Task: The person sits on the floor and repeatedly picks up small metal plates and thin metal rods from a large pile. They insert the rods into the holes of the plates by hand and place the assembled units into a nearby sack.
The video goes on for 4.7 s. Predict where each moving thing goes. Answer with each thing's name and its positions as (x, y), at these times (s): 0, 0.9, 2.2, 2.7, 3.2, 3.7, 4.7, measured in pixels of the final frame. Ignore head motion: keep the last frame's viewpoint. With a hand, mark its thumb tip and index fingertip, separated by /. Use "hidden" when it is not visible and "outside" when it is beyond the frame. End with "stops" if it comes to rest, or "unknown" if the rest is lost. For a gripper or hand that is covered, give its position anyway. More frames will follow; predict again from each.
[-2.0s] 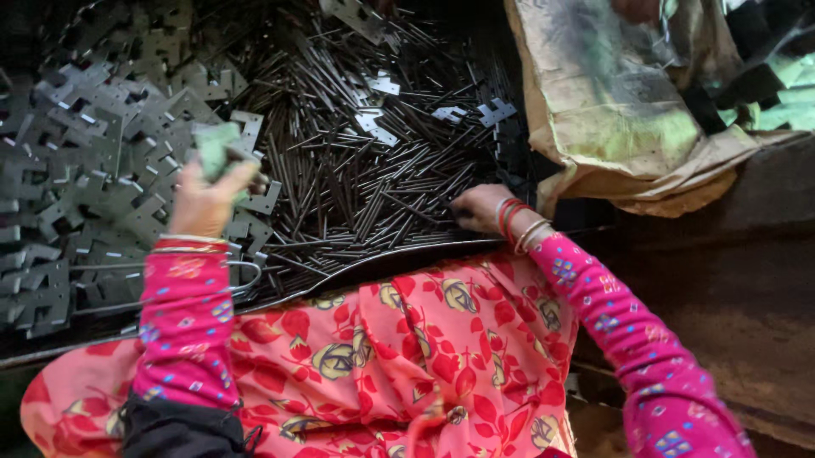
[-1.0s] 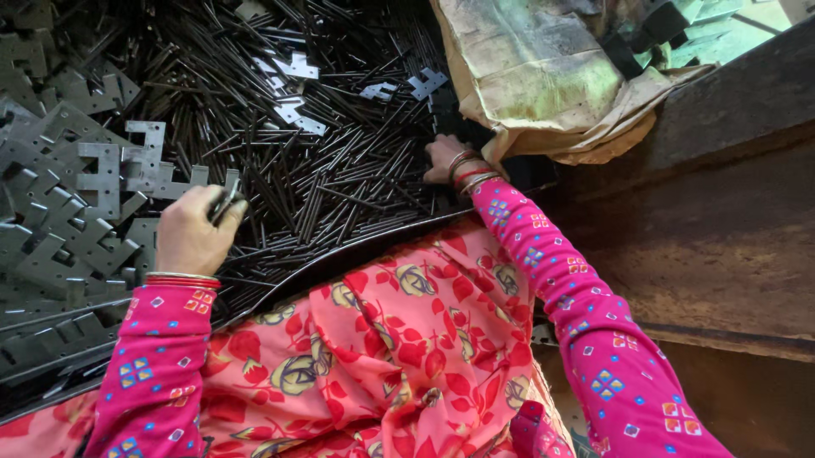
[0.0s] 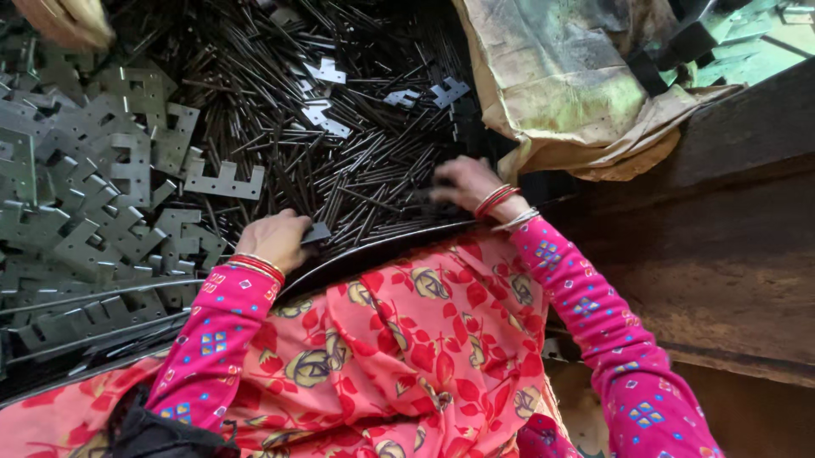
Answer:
notched metal hinge plate: (315, 233) (232, 203) (307, 212) (474, 51) (545, 35) stops
notched metal hinge plate: (427, 202) (332, 176) (325, 201) (497, 43) (561, 39) stops
notched metal hinge plate: hidden hidden (242, 187) (260, 188) (259, 185) (261, 195) (99, 152)
thin metal rod: hidden (232, 180) (325, 195) (432, 121) (555, 34) stops
left hand: (316, 249)/(308, 229) (235, 181)/(254, 180) (233, 174)/(223, 163) (256, 206)/(240, 185) (238, 172)/(242, 176) (262, 222)/(239, 194) (107, 149)/(132, 132)
right hand: (435, 198)/(440, 185) (345, 197)/(346, 184) (336, 209)/(333, 201) (516, 64)/(518, 56) (458, 118)/(460, 119) (456, 129)/(458, 123) (316, 228)/(324, 194)

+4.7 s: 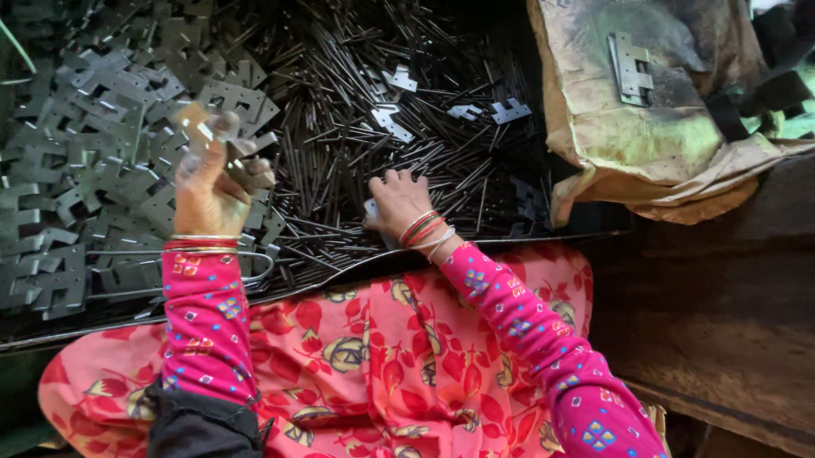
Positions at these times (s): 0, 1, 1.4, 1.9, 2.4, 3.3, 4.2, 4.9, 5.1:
notched metal hinge plate: (201, 131) (260, 180) (281, 193) (343, 194) (619, 44) hidden hidden hidden hidden
notched metal hinge plate: (374, 211) (390, 158) (298, 191) (359, 185) (640, 43) hidden hidden hidden hidden
notched metal hinge plate: hidden hidden hidden hidden hidden (196, 159) (248, 154) (269, 188) (289, 183)
notched metal hinge plate: hidden (397, 226) (397, 226) (397, 226) (397, 226) (370, 227) (400, 174) (285, 189) (307, 182)
thin metal rod: hidden (275, 180) (297, 178) (365, 181) hidden hidden hidden hidden hidden
thin metal rod: hidden hidden hidden hidden hidden hidden (285, 190) (287, 175) (306, 171)
left hand: (209, 130)/(229, 116) (261, 156)/(283, 159) (255, 158)/(300, 163) (248, 163)/(238, 164) (245, 206)/(219, 198) (150, 140)/(197, 145) (282, 167)/(272, 162) (237, 159)/(293, 161) (274, 158)/(317, 158)
right hand: (366, 226)/(379, 195) (417, 169)/(410, 169) (300, 235)/(309, 206) (360, 203)/(357, 196) (630, 51)/(642, 42) (365, 229)/(373, 197) (416, 181)/(421, 179) (295, 237)/(303, 205) (332, 201)/(336, 182)

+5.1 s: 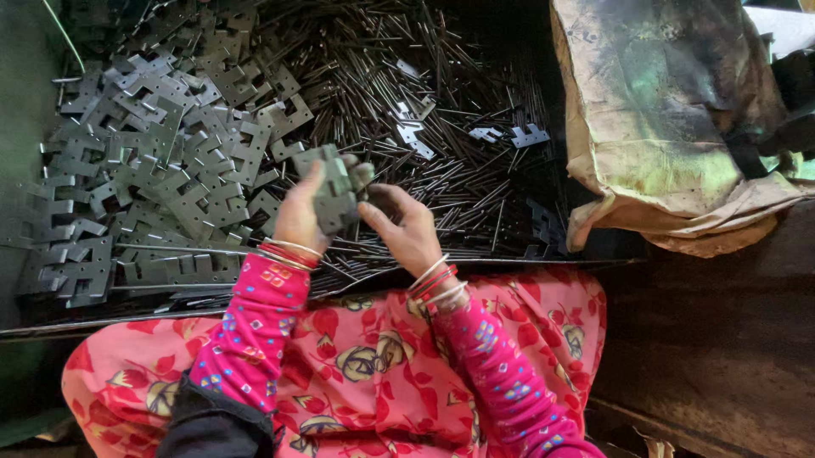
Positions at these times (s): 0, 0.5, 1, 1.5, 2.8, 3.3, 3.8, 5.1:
notched metal hinge plate: (323, 188) (375, 199) (653, 81) (683, 100) hidden hidden hidden hidden
notched metal hinge plate: (341, 188) (394, 190) (675, 79) (700, 106) hidden hidden hidden hidden
notched metal hinge plate: hidden hidden hidden (287, 227) (336, 197) (330, 187) (333, 218) (354, 209)
notched metal hinge plate: hidden hidden hidden hidden (440, 203) (427, 213) (373, 190) (374, 203)
thin metal rod: (340, 178) (398, 187) hidden hidden hidden hidden hidden hidden
thin metal rod: hidden hidden hidden hidden hidden (342, 197) (353, 211) (377, 197)
left hand: (312, 163)/(351, 166) (281, 228)/(290, 203) (292, 219)/(288, 204) (299, 217)/(256, 195) (350, 219)/(349, 210) (338, 206)/(346, 208) (332, 180)/(370, 190) (279, 173)/(256, 151)
right hand: (362, 208)/(367, 190) (387, 205)/(385, 195) (668, 80)/(677, 75) (491, 169)/(497, 173) (467, 227)/(478, 210) (434, 210)/(453, 192) (375, 173)/(376, 162) (374, 216)/(373, 204)

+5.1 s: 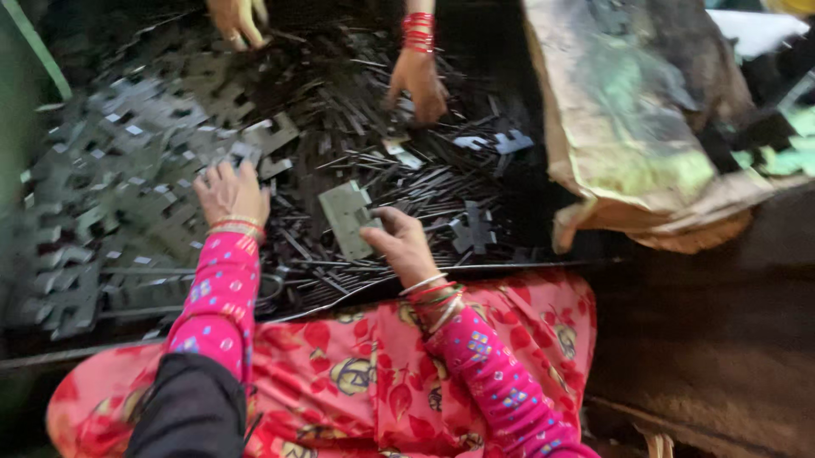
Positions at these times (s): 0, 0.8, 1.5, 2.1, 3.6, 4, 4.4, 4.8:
notched metal hinge plate: (343, 220) (635, 93) (635, 93) hidden hidden hidden hidden hidden
notched metal hinge plate: (362, 214) (656, 94) (656, 94) hidden hidden hidden hidden hidden
notched metal hinge plate: hidden (269, 159) (326, 201) (244, 173) (640, 81) (640, 89) hidden hidden
notched metal hinge plate: (475, 228) (475, 228) (453, 184) (431, 199) (661, 76) (656, 92) hidden hidden
notched metal hinge plate: hidden hidden hidden hidden hidden (233, 151) (208, 155) (287, 201)
notched metal hinge plate: hidden hidden (494, 228) (494, 228) (494, 228) (494, 228) (490, 224) (454, 189)
thin metal rod: (364, 207) (504, 152) (644, 96) hidden hidden hidden hidden hidden
thin metal rod: hidden hidden hidden (283, 159) (668, 64) (650, 90) hidden hidden
left hand: (269, 188)/(245, 168) (282, 170)/(263, 164) (335, 215)/(314, 207) (245, 151)/(266, 157) (267, 183)/(229, 166) (222, 146)/(236, 145) (238, 154)/(247, 162) (273, 223)/(269, 212)
right hand: (363, 226)/(362, 214) (590, 123)/(616, 103) (485, 186)/(478, 186) (437, 197)/(441, 189) (656, 79)/(671, 79) (509, 173)/(520, 175) (491, 217)/(499, 211) (481, 189)/(471, 183)

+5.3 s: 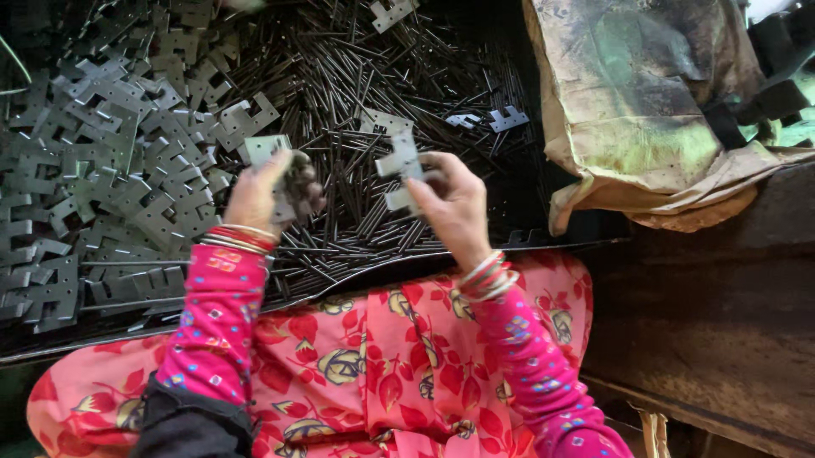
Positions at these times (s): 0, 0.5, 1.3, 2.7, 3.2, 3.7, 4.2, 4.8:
notched metal hinge plate: (270, 172) (331, 196) (634, 79) hidden hidden hidden hidden hidden
notched metal hinge plate: (402, 172) (350, 193) (659, 68) hidden hidden hidden hidden hidden
notched metal hinge plate: hidden hidden (238, 133) (337, 180) (283, 175) (330, 181) (383, 209) (668, 93)
notched metal hinge plate: (385, 123) (385, 123) (385, 123) (428, 197) (406, 177) (351, 185) (402, 202) (694, 82)
thin metal rod: hidden hidden hidden hidden (285, 164) (346, 168) (403, 189) (708, 75)
left hand: (278, 154)/(304, 163) (327, 170)/(358, 170) (223, 119)/(215, 121) (340, 196)/(319, 190) (287, 144)/(309, 146) (327, 153)/(361, 165) (240, 151)/(216, 133) (230, 115)/(218, 116)
right hand: (409, 180)/(415, 159) (366, 212)/(373, 190) (658, 75)/(681, 69) (456, 177)/(441, 183) (412, 172)/(417, 158) (366, 193)/(371, 174) (407, 211)/(401, 202) (696, 86)/(703, 88)

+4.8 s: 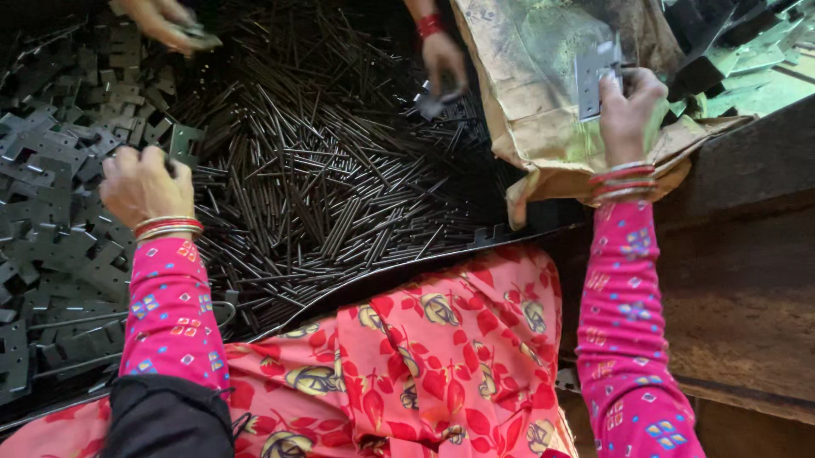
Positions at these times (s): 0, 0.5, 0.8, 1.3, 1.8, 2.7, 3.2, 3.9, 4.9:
notched metal hinge plate: (607, 70) (597, 95) (597, 95) hidden hidden hidden hidden hidden hidden
notched metal hinge plate: (182, 144) (139, 192) (176, 203) (195, 207) (98, 188) (178, 205) (238, 218) (558, 68) (570, 55)
notched metal hinge plate: hidden hidden hidden (299, 216) (260, 247) (339, 193) (257, 220) (575, 60) (585, 57)
notched metal hinge plate: hidden hidden hidden hidden hidden hidden hidden (238, 201) (300, 248)
thin metal rod: (619, 61) (600, 90) (600, 90) hidden hidden hidden hidden hidden hidden
left hand: (171, 164)/(159, 167) (70, 163)/(121, 155) (138, 172)/(174, 168) (168, 165)/(191, 166) (74, 175)/(100, 176) (173, 175)/(194, 177) (226, 182)/(272, 181) (247, 192)/(251, 189) (317, 257)/(316, 244)
right hand: (606, 74)/(613, 75) (453, 235)/(461, 220) (475, 238)/(475, 229) (426, 186)/(428, 165) (279, 255)/(290, 243) (358, 200)/(361, 200) (288, 233)/(292, 210) (576, 61)/(609, 46) (464, 253)/(467, 234)

